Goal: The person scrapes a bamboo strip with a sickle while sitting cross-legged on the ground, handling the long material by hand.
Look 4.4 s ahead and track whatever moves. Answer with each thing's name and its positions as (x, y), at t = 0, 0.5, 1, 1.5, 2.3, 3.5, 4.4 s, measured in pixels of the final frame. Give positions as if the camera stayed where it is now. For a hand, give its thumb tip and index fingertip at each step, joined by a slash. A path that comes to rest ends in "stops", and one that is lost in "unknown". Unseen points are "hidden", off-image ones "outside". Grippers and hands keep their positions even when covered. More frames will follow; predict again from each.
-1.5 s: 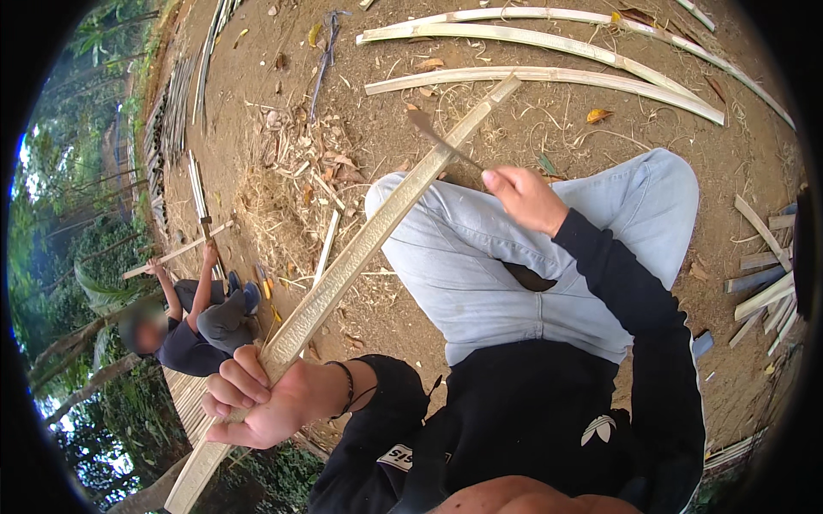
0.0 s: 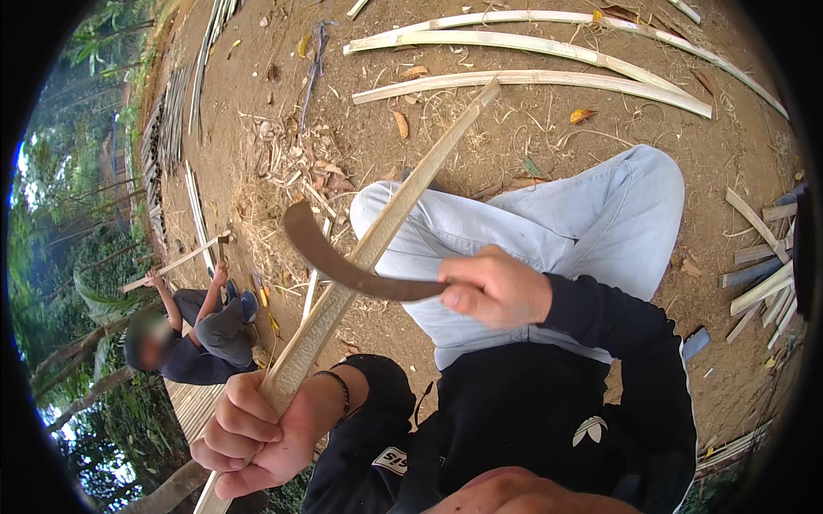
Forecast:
long bamboo strip: (354, 270) (360, 273) (339, 262) (298, 209) (316, 272) (396, 253) (353, 233)
curved metal sickle: (375, 285) (426, 200) (444, 159) (429, 138) (401, 200) (433, 189) (447, 140)
left hand: (215, 487)/(240, 459) (228, 494)/(257, 465) (201, 464)/(231, 438) (139, 376)/(167, 356) (198, 484)/(221, 445) outside/(277, 488) (182, 449)/(215, 430)
right hand: (448, 278)/(461, 279) (462, 234)/(473, 255) (461, 184)/(476, 206) (466, 161)/(479, 180) (458, 211)/(477, 232) (488, 228)/(493, 237) (478, 169)/(494, 190)

